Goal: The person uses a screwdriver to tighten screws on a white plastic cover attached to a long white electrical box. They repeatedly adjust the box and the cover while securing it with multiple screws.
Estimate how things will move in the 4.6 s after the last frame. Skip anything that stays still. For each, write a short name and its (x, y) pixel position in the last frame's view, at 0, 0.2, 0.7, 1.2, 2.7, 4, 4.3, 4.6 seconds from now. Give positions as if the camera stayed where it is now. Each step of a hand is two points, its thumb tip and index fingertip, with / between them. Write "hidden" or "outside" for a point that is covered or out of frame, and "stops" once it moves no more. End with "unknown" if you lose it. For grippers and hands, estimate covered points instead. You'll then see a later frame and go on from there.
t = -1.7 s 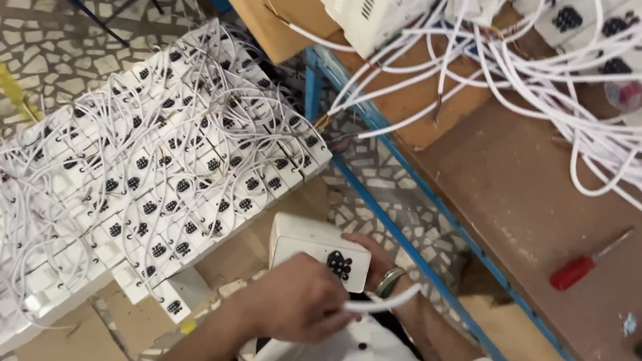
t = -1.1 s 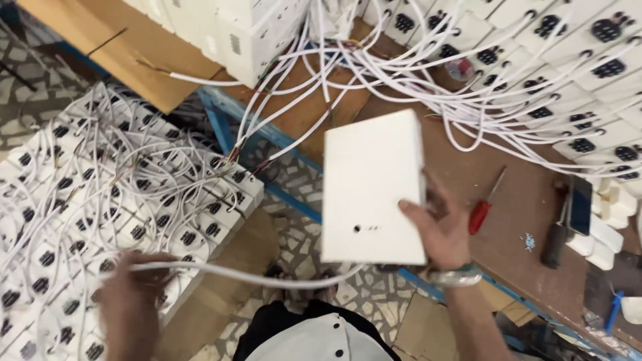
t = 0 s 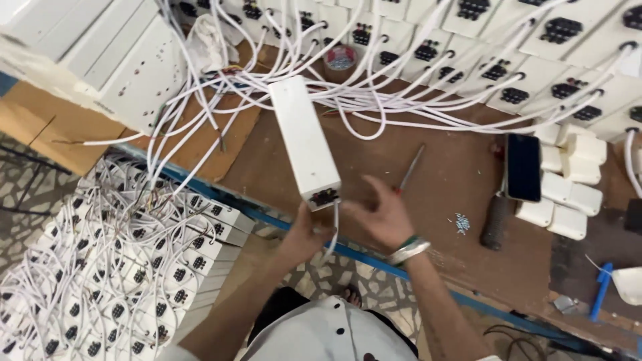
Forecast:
long white electrical box with cable: (305, 142) (306, 144) (324, 152) (299, 157) stops
red-handled screwdriver: (406, 175) (406, 175) (406, 175) (402, 193) (417, 347) (408, 248) (417, 208) (417, 208)
left hand: (332, 230)/(319, 198) (341, 242)/(337, 229) (340, 255)/(341, 245) (344, 263)/(347, 256) (402, 261)/(408, 265) (413, 257)/(415, 251) (400, 233)/(397, 204) (404, 231)/(397, 201)
right hand: (345, 207)/(363, 175) (307, 211)/(348, 153) (358, 221)/(387, 192) (384, 216)/(400, 215) outside (432, 303)/(446, 285) (474, 292)/(479, 286) (542, 262)/(575, 262)

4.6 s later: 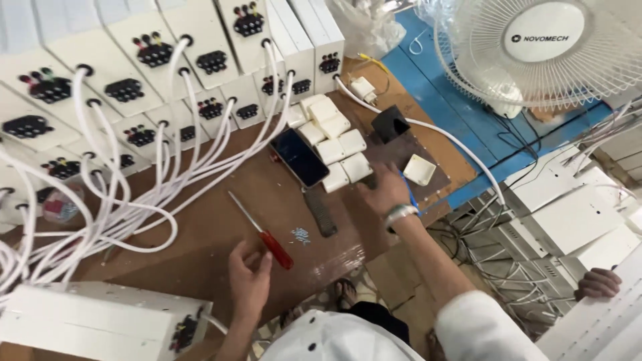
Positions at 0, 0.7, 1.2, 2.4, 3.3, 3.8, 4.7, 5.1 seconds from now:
small white plastic cover: (356, 167) (367, 159) (346, 231) outside (311, 351) (304, 328) (286, 343) (280, 337)
black smartphone: (299, 157) (299, 157) (299, 157) (299, 157) (299, 157) (299, 157) (310, 148) (324, 152)
left hand: (271, 255)/(246, 240) (292, 240)/(270, 230) (344, 241)/(338, 231) outside (297, 354)/(299, 343) (305, 330)/(300, 307) (292, 346)/(290, 329) (286, 341)/(285, 323)
right hand: (359, 184)/(374, 165) (359, 180)/(365, 154) (346, 252)/(355, 211) outside/(310, 360) (324, 317)/(310, 312) (308, 299)/(301, 294) (316, 169)/(333, 140) (307, 191)/(325, 168)

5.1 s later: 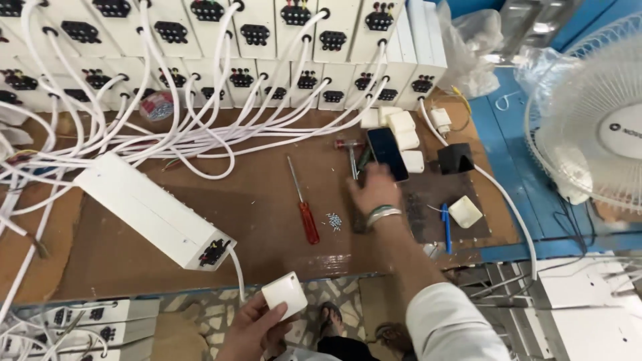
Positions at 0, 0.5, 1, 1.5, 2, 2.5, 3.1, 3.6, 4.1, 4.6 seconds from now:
red-handled screwdriver: (303, 202) (303, 202) (303, 202) (301, 199) (339, 336) (337, 340) (322, 286) (301, 275) (306, 273) (296, 271)
small white plastic cover: (285, 296) (280, 311) (280, 314) (265, 283) (280, 287) (267, 297) (251, 258) (229, 250) stops
small hammer with dark grip: (356, 183) (379, 200) (407, 233) (415, 237) stops
left hand: (284, 306)/(286, 292) (275, 321)/(279, 306) (278, 326)/(286, 305) (248, 282)/(266, 277) (264, 283)/(281, 279) (261, 293)/(265, 292) (251, 258)/(252, 255) (229, 251)/(228, 247) (231, 261)/(234, 254) (258, 249)/(268, 246)
right hand: (352, 182)/(374, 169) (377, 219)/(393, 204) (411, 244)/(423, 236) (299, 215)/(306, 208) (353, 360)/(356, 331) outside/(354, 337) (335, 298)/(332, 281) (313, 292)/(311, 272) (318, 281)/(318, 277) (312, 290)/(312, 266)

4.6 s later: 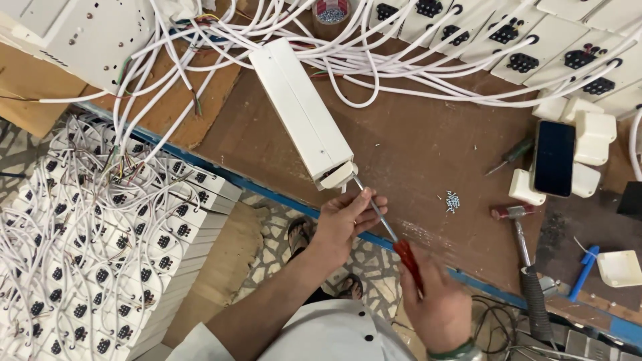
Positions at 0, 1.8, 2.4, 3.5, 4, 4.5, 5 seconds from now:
long white electrical box with cable: (300, 110) (310, 123) (303, 131) hidden hidden (319, 125) (312, 125)
red-handled screwdriver: (395, 239) (430, 250) (396, 245) (393, 250) (396, 247) (404, 242) (402, 242)
small white plastic cover: (338, 176) (335, 179) (333, 190) hidden hidden (348, 180) (341, 180)
left hand: (366, 195)/(374, 197) (302, 55)/(290, 34) (303, 74)/(287, 59) unknown
right hand: (402, 265)/(413, 242) (424, 259)/(410, 261) (406, 278)/(408, 269) (414, 258)/(407, 264) (414, 252)/(400, 266) (425, 251)/(405, 256) (411, 259)/(406, 255)

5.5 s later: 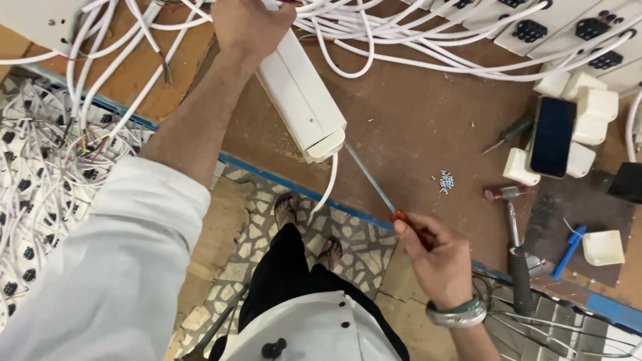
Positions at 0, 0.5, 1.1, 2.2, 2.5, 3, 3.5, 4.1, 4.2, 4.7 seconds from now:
long white electrical box with cable: (292, 82) (288, 78) (286, 84) hidden hidden hidden (282, 67) stops
red-handled screwdriver: (393, 211) (394, 214) (417, 228) hidden hidden hidden (397, 257) (390, 250) (375, 243) (398, 252)
small white plastic cover: (326, 146) (328, 142) (338, 145) hidden hidden hidden hidden (326, 132) (323, 133) (328, 139)
left hand: (291, 8)/(269, 9) (297, 4)/outside (345, 17)/outside (412, 138)/(409, 128) unknown
right hand: (401, 227)/(398, 222) (408, 222)/(398, 231) (421, 248)/(428, 242) unknown

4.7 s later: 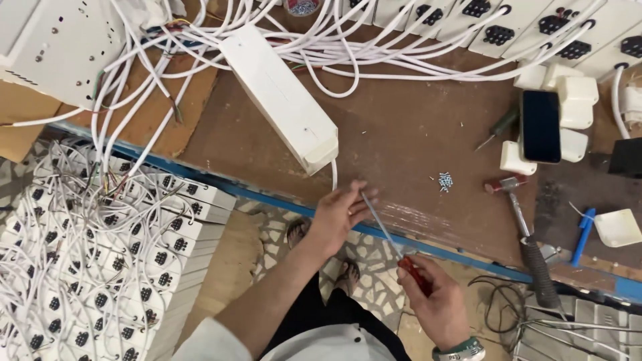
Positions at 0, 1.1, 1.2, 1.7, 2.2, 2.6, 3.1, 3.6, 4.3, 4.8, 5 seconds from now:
long white electrical box with cable: (278, 96) (274, 93) (272, 93) (285, 95) (293, 94) (287, 95) (280, 98) (278, 104) stops
red-handled screwdriver: (399, 255) (362, 228) (359, 226) (354, 224) (359, 219) (354, 221) (351, 222) (347, 226) (344, 227) (360, 235) (361, 228)
small white plastic cover: (322, 155) (323, 152) (321, 151) (319, 148) (316, 148) (311, 150) (308, 149) (318, 155) stops
left hand: (353, 186)/(365, 185) (307, 158)/(324, 161) (305, 158)/(322, 161) (307, 162)/(314, 161) (307, 154)/(309, 157) (305, 154)/(305, 157) (300, 156)/(305, 160) (317, 182)/(332, 178) (319, 184)/(329, 190) (334, 197)/(338, 208) (334, 185)/(323, 176)
right hand: (403, 274)/(407, 262) (366, 247)/(372, 228) (363, 243)/(373, 223) (362, 234)/(360, 232) (362, 230)/(362, 221) (357, 231)/(358, 224) (354, 232)/(355, 226) (359, 225)/(345, 238) (346, 247)/(358, 228) (363, 253)/(371, 239) (367, 244)/(375, 229)

